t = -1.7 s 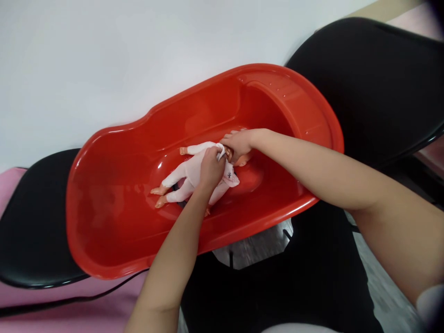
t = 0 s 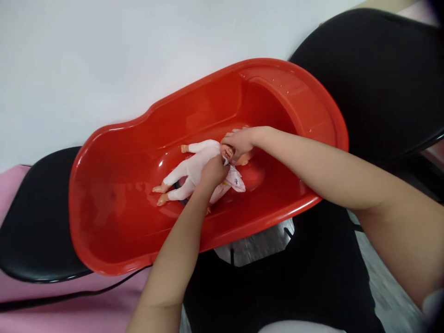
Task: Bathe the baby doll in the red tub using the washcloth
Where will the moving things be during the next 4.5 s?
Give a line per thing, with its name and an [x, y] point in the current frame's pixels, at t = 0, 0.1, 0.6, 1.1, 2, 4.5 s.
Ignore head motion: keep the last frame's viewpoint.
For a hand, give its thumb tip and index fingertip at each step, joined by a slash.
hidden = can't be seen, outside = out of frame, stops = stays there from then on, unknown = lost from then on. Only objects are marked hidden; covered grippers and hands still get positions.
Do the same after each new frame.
pale pink washcloth: [235, 179] [236, 180] [236, 185] [236, 180] [232, 180] [219, 150]
left hand: [227, 166]/[226, 166] [226, 167]/[226, 167] [231, 172]/[230, 173] [228, 164]/[227, 166] [226, 166]/[230, 167] [208, 182]/[210, 161]
right hand: [232, 164]/[225, 149] [232, 164]/[224, 149] [233, 164]/[225, 150] [232, 163]/[226, 149] [231, 160]/[226, 146] [219, 149]/[217, 143]

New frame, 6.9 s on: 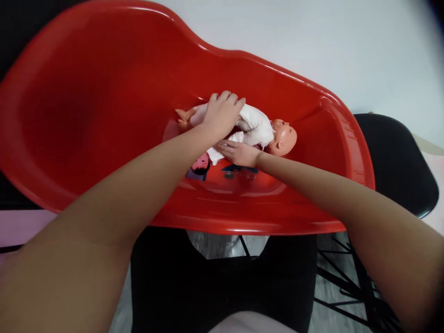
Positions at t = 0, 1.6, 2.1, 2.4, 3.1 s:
pale pink washcloth: [221, 152] [226, 153] [243, 147] [225, 154] [246, 159]
left hand: [239, 112]/[243, 100] [235, 140]/[246, 126] [241, 133]/[250, 123] [239, 130]/[247, 122] [238, 133]/[246, 126]
right hand: [231, 156]/[215, 155] [229, 151]/[222, 145] [239, 160]/[225, 158] [229, 153]/[217, 149] [262, 160]/[248, 163]

